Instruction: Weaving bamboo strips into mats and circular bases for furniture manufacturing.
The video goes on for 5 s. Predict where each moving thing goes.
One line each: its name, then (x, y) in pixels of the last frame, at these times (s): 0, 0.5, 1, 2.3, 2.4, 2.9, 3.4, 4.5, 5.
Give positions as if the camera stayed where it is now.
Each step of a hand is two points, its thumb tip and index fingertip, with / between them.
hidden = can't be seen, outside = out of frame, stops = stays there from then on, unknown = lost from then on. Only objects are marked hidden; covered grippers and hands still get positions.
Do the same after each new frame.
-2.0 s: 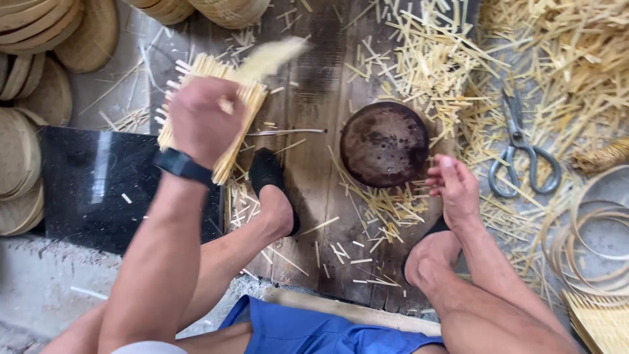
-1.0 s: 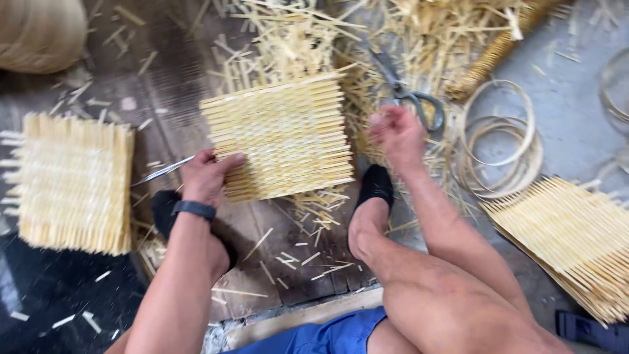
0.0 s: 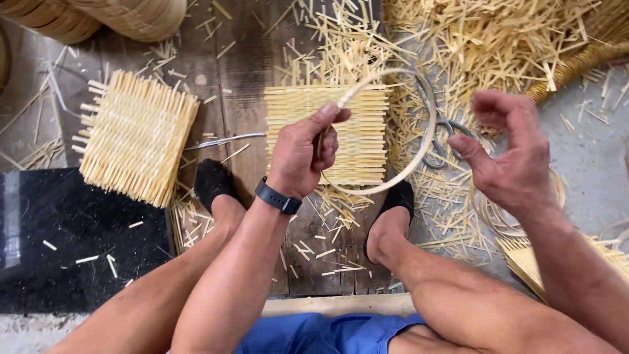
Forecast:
thin bamboo ring: (378, 131) hidden (76, 280) (217, 178) (223, 170) (191, 145) (282, 141) (315, 152) (310, 154)
left hand: (323, 103)/(344, 113) (323, 89)/(344, 159) (299, 88)/(314, 137) (281, 77)/(276, 100) (276, 73)/(280, 99) (245, 83)/(254, 104) (280, 112)/(279, 117) (293, 135)/(289, 132) (295, 139)/(292, 134)
right hand: (450, 133)/(465, 101) (343, 163)/(342, 145) (330, 128)/(345, 113) (408, 80)/(396, 119) (415, 80)/(394, 114) (393, 103)/(376, 130) (374, 121)/(376, 117) (374, 136)/(380, 131) (380, 135)/(384, 132)

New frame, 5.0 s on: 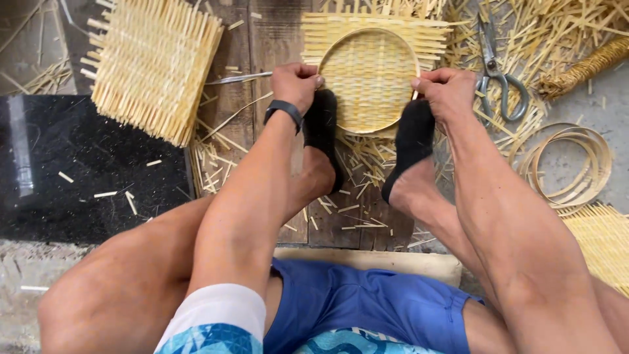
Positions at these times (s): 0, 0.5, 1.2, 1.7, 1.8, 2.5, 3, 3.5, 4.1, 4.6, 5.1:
round dark wooden mold: hidden hidden hidden hidden hidden hidden (396, 50) (379, 65) (385, 62) (386, 72) (390, 80)
large metal scissors: (494, 74) (494, 74) (494, 74) (494, 74) (494, 74) (494, 74) (494, 74) (475, 77) (515, 64) (458, 105) (449, 90)
woven bamboo mat: (371, 75) (371, 75) (371, 75) (371, 75) (371, 75) (370, 66) (417, 35) (402, 47) (405, 46) (400, 59) (405, 65)
thin bamboo ring: (369, 81) (374, 72) (376, 77) (373, 86) (373, 81) (365, 81) (396, 50) (379, 65) (385, 62) (386, 72) (390, 80)
left hand: (320, 77)/(317, 71) (345, 45)/(337, 34) (374, 29)/(374, 25) (372, 32)/(376, 27) (371, 32)/(374, 29) (361, 26)/(357, 40) (373, 81)/(389, 63) (407, 82)/(380, 33) (398, 109)/(401, 41) (407, 108)/(397, 46) (398, 113)/(409, 57)
right hand: (417, 80)/(422, 76) (388, 96)/(392, 115) (364, 130)/(364, 141) (371, 131)/(367, 141) (372, 126)/(370, 136) (382, 27)/(383, 45) (557, 93)/(558, 97) (466, 112)/(490, 96) (479, 80)/(463, 98) (447, 120)/(470, 113) (450, 97)/(473, 94)

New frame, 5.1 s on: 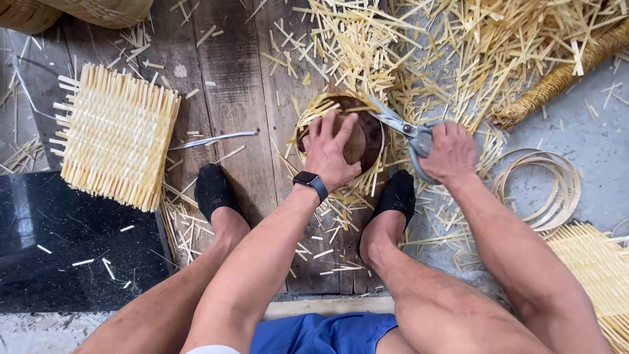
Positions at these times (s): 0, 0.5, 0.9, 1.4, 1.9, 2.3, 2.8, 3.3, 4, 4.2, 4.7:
round dark wooden mold: (343, 136) (350, 141) (343, 133) (348, 137) (348, 142) (346, 140) (345, 137) (344, 138) (354, 145) (356, 147) (358, 150)
large metal scissors: (411, 133) (405, 127) (414, 129) (411, 123) (403, 122) (405, 124) (404, 124) (408, 127) (453, 115) (456, 120) (456, 120)
thin bamboo ring: (343, 136) (350, 141) (343, 133) (348, 137) (348, 142) (346, 140) (345, 137) (343, 138) (352, 145) (354, 146) (356, 150)
left hand: (356, 165)/(356, 115) (342, 173)/(371, 131) (367, 158)/(337, 105) (363, 160)/(354, 109) (347, 172)/(370, 125) (359, 165)/(355, 108) (361, 165)/(357, 109) (361, 167)/(360, 113) (359, 132)/(337, 95) (363, 98)/(352, 92) (378, 105)/(365, 103)
right hand: (412, 140)/(434, 135) (409, 136)/(434, 127) (413, 143)/(438, 130) (418, 132)/(439, 122) (413, 136)/(436, 125) (401, 138)/(431, 118) (403, 139)/(433, 119) (408, 141)/(435, 120) (438, 147)/(460, 132) (396, 144)/(404, 137) (395, 139)/(400, 142)

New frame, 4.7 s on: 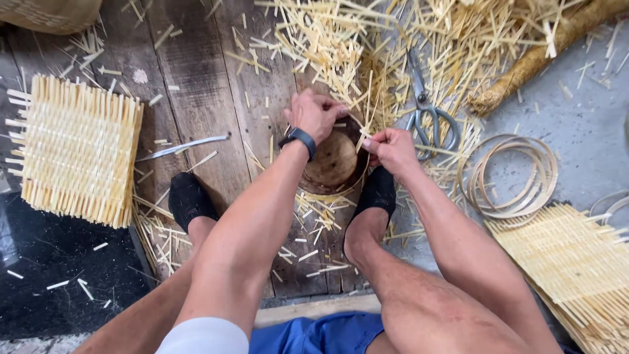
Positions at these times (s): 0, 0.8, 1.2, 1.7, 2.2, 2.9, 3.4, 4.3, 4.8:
round dark wooden mold: (329, 153) (325, 163) (319, 155) (310, 176) (314, 169) (303, 182) (350, 169) (368, 162) (283, 150)
woven bamboo mat: hidden hidden hidden (290, 161) (309, 142) (287, 159) (265, 163) outside hidden
thin bamboo ring: (327, 153) (325, 161) (320, 153) (300, 166) (311, 154) (290, 159) (265, 163) outside hidden
left hand: (346, 107)/(332, 105) (289, 144)/(281, 144) (298, 173)/(302, 174) (288, 165)/(286, 147) (290, 156)/(291, 138) (254, 134)/(267, 140) (234, 180)/(228, 174) (191, 68)/(185, 63) (261, 141)/(258, 131)
right hand: (366, 139)/(371, 142) (365, 161)/(366, 160) (352, 175)/(349, 180) (334, 173)/(359, 135) (313, 177)/(337, 130) (320, 194)/(337, 137) (386, 173)/(387, 130) (401, 171)/(405, 132) (331, 152)/(320, 148)

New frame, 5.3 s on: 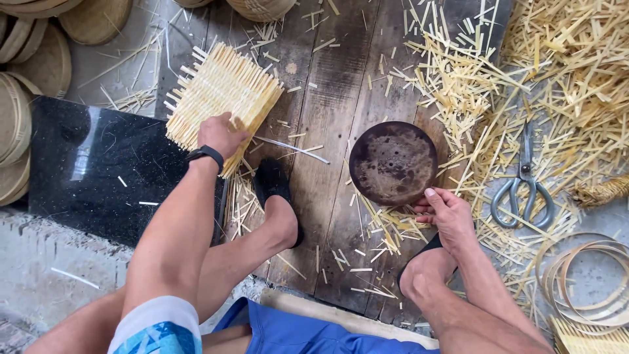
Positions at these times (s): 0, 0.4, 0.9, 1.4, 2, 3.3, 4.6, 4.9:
woven bamboo mat: (224, 103) (354, 121) (399, 166) (398, 160) stops
thin bamboo ring: (585, 278) (585, 278) (585, 278) (585, 278) outside (440, 193) (412, 128) (423, 137)
left hand: (242, 132)/(227, 115) (329, 161)/(338, 154) (351, 159)/(341, 150) (344, 158)/(315, 134) (345, 143)/(322, 119) (377, 117)/(389, 149) (348, 108)/(347, 132) (347, 120)/(351, 141)
right hand: (429, 191)/(422, 192) (469, 170)/(440, 168) (430, 179)/(437, 168) (539, 214)/(558, 214) (600, 273)/(609, 277) (443, 144)/(453, 136) (499, 137)/(466, 154) (506, 138)/(499, 154)

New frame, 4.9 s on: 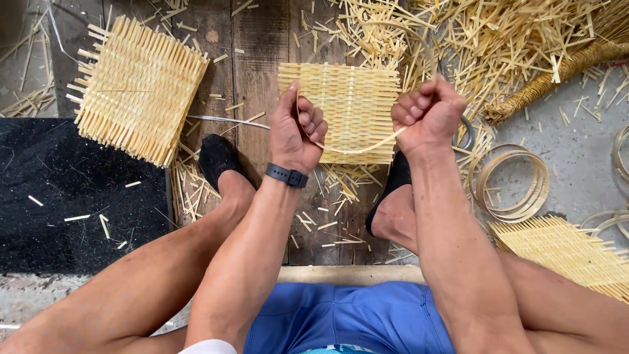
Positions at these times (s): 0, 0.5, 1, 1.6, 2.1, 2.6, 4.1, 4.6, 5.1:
woven bamboo mat: (341, 112) (341, 112) (341, 112) (341, 112) (341, 112) (341, 112) (348, 117) (350, 117) (360, 92)
thin bamboo ring: (366, 88) (336, 119) (337, 119) (339, 126) (341, 129) (350, 124) (344, 120) (344, 119) (357, 90)
left hand: (290, 82)/(299, 103) (293, 110)/(288, 102) (296, 117)/(289, 113) (298, 122)/(292, 116) (300, 123)/(295, 118) (351, 80)/(350, 76) (349, 67)/(334, 87) (347, 65)/(329, 86) (368, 84)/(342, 66)
right hand: (437, 77)/(433, 93) (380, 117)/(383, 111) (379, 121)/(384, 115) (379, 125)/(383, 120) (383, 127)/(386, 122) (337, 166)/(336, 178) (330, 139)/(336, 115) (323, 140)/(332, 114) (555, 63)/(552, 78)

